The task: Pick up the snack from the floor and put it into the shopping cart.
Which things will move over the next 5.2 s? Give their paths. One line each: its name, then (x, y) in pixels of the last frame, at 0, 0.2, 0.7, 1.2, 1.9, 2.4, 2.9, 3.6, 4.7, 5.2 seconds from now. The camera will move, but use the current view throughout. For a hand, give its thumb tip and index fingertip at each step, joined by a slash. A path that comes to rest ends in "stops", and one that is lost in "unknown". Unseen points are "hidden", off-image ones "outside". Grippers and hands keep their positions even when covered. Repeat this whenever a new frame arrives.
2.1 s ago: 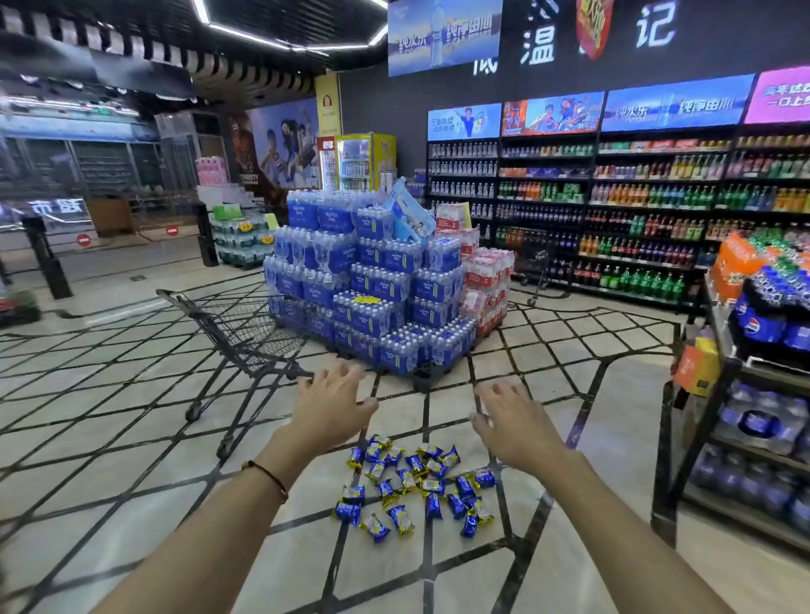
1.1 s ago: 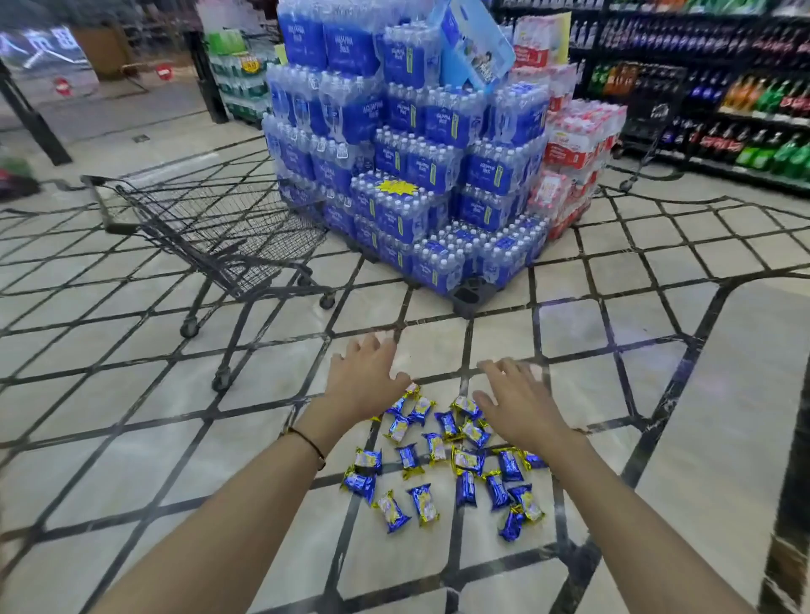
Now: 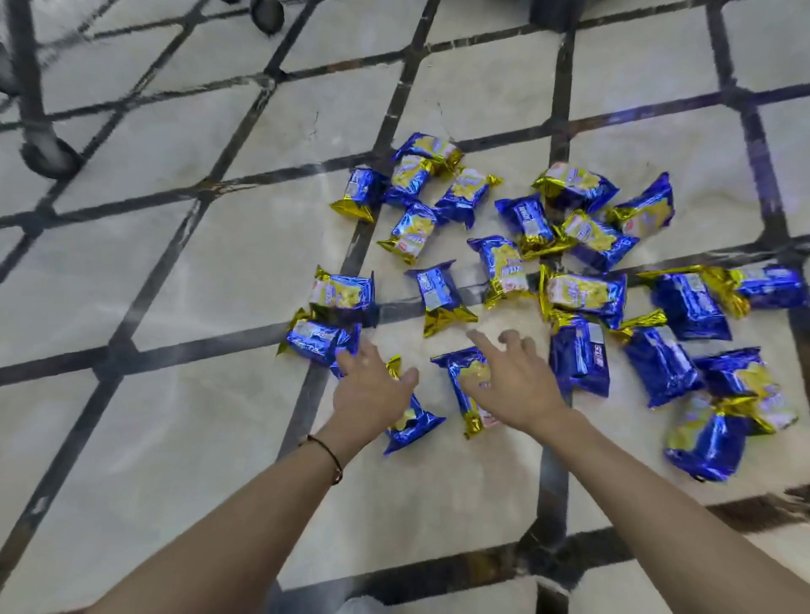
blue and gold snack packet: (408, 411) (401, 404) (355, 333) hidden hidden hidden outside outside hidden hidden
blue and gold snack packet: (468, 386) (463, 384) (482, 305) hidden hidden hidden hidden outside outside outside
left hand: (414, 368)/(363, 341) (426, 387)/(381, 366) (372, 319)/(335, 284) unknown
right hand: (462, 376)/(473, 331) (448, 395)/(463, 342) (468, 318)/(477, 251) unknown

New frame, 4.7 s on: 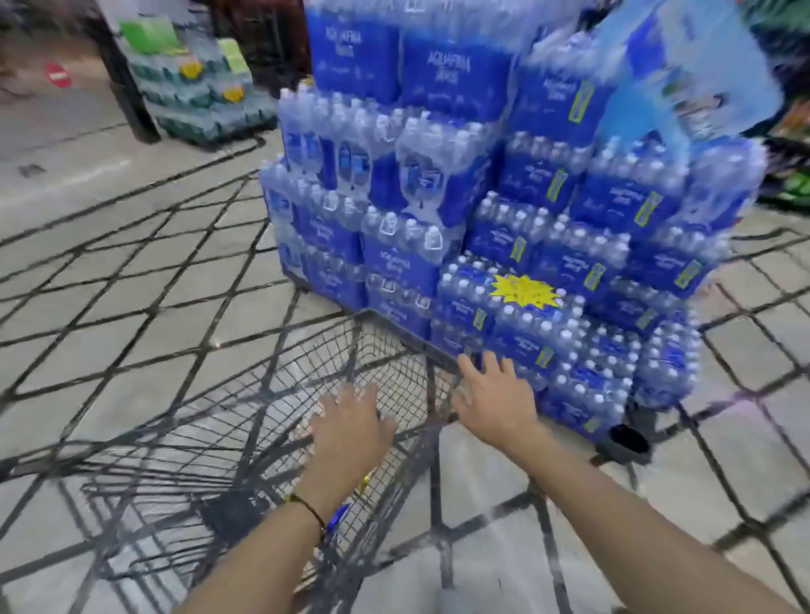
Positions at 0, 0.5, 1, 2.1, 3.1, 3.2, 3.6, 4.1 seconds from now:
blue and gold snack packet: outside outside outside outside outside outside outside (372, 493)
blue and gold snack packet: outside outside outside outside outside outside outside (532, 422)
left hand: (390, 417)/(371, 389) outside outside outside outside outside outside (394, 472)/(347, 433)
right hand: (457, 393)/(466, 363) outside unknown

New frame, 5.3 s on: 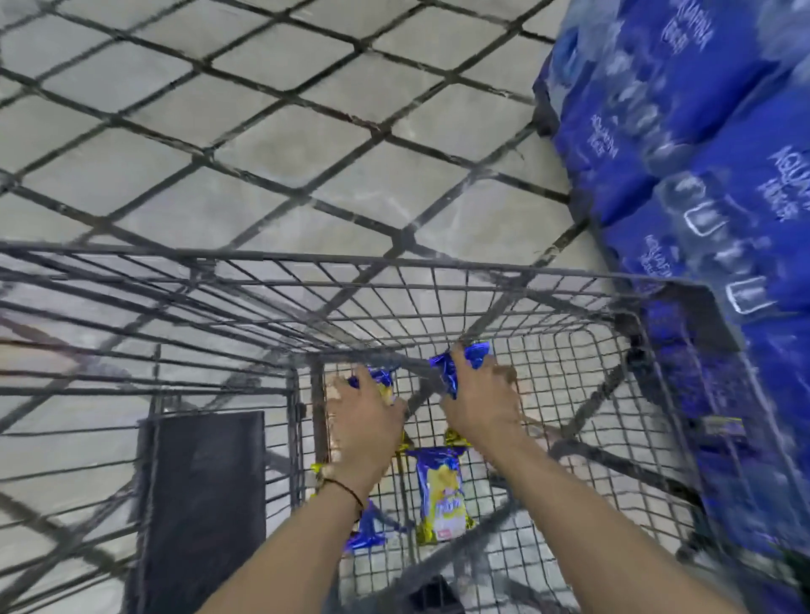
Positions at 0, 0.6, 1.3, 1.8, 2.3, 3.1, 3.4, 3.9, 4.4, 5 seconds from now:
blue and gold snack packet: outside outside outside outside outside outside outside hidden hidden (409, 573)
blue and gold snack packet: outside outside outside outside outside outside outside hidden hidden (590, 490)
right hand: (445, 395)/(458, 347) (487, 382)/(514, 336) unknown

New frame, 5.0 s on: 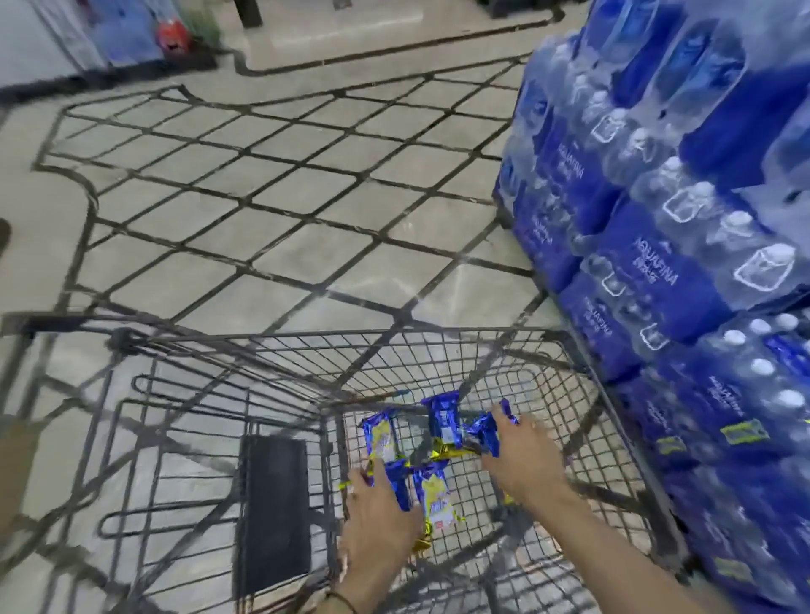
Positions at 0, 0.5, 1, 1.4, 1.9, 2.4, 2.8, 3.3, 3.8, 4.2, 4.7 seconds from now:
blue and gold snack packet: (399, 496) (405, 501) (402, 520) stops
left hand: (421, 499)/(377, 457) (425, 501)/(394, 469) (441, 456)/(410, 417) outside/(592, 504) unknown
right hand: (477, 450)/(493, 397) (484, 449)/(493, 412) (519, 431)/(532, 393) outside unknown

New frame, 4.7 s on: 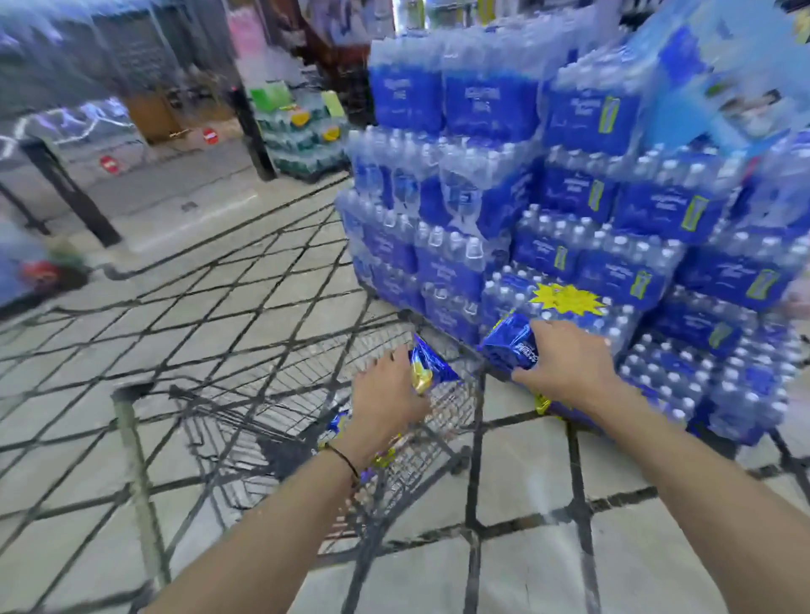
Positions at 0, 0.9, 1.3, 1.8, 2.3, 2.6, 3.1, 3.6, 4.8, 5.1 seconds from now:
blue and gold snack packet: (420, 368) (317, 418) (323, 439) hidden hidden hidden hidden hidden hidden hidden
blue and gold snack packet: (516, 348) (389, 382) (391, 405) (396, 410) stops
blue and gold snack packet: outside outside outside outside outside outside outside outside outside (711, 534)
left hand: (433, 394)/(406, 351) (339, 412)/(311, 427) (339, 432)/(310, 447) (353, 368)/(332, 369) (502, 348)/(482, 330) (725, 525)/(689, 466) outside outside outside/(726, 609) (743, 547)/(711, 510)
right hand: (511, 372)/(537, 347) (384, 393)/(393, 381) (382, 413)/(398, 397) (385, 354)/(399, 342) (589, 390)/(621, 383) outside outside outside outside outside

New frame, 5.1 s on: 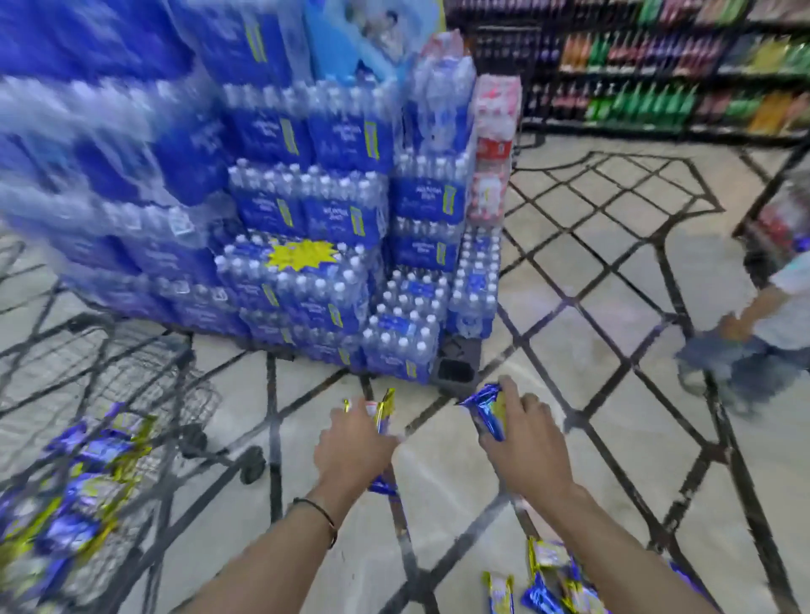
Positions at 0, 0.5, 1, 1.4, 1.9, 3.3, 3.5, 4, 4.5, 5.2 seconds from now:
blue and gold snack packet: (376, 437) outside outside (12, 496) (81, 492) hidden hidden hidden hidden hidden
blue and gold snack packet: (491, 415) outside outside (52, 391) (116, 393) hidden hidden hidden hidden hidden
blue and gold snack packet: (499, 592) (499, 592) (499, 592) (499, 592) (499, 592) (499, 592) (499, 592) (499, 592) (499, 592) (517, 595)
left hand: (392, 438)/(370, 413) outside outside outside (66, 460)/(33, 479) (467, 386)/(473, 347) (568, 529)/(557, 481) (559, 579)/(542, 537) outside/(512, 576) (523, 604)/(517, 574)
right hand: (484, 436)/(504, 381) outside outside (41, 402)/(51, 367) (111, 403)/(114, 376) (704, 587)/(759, 557) outside outside outside outside

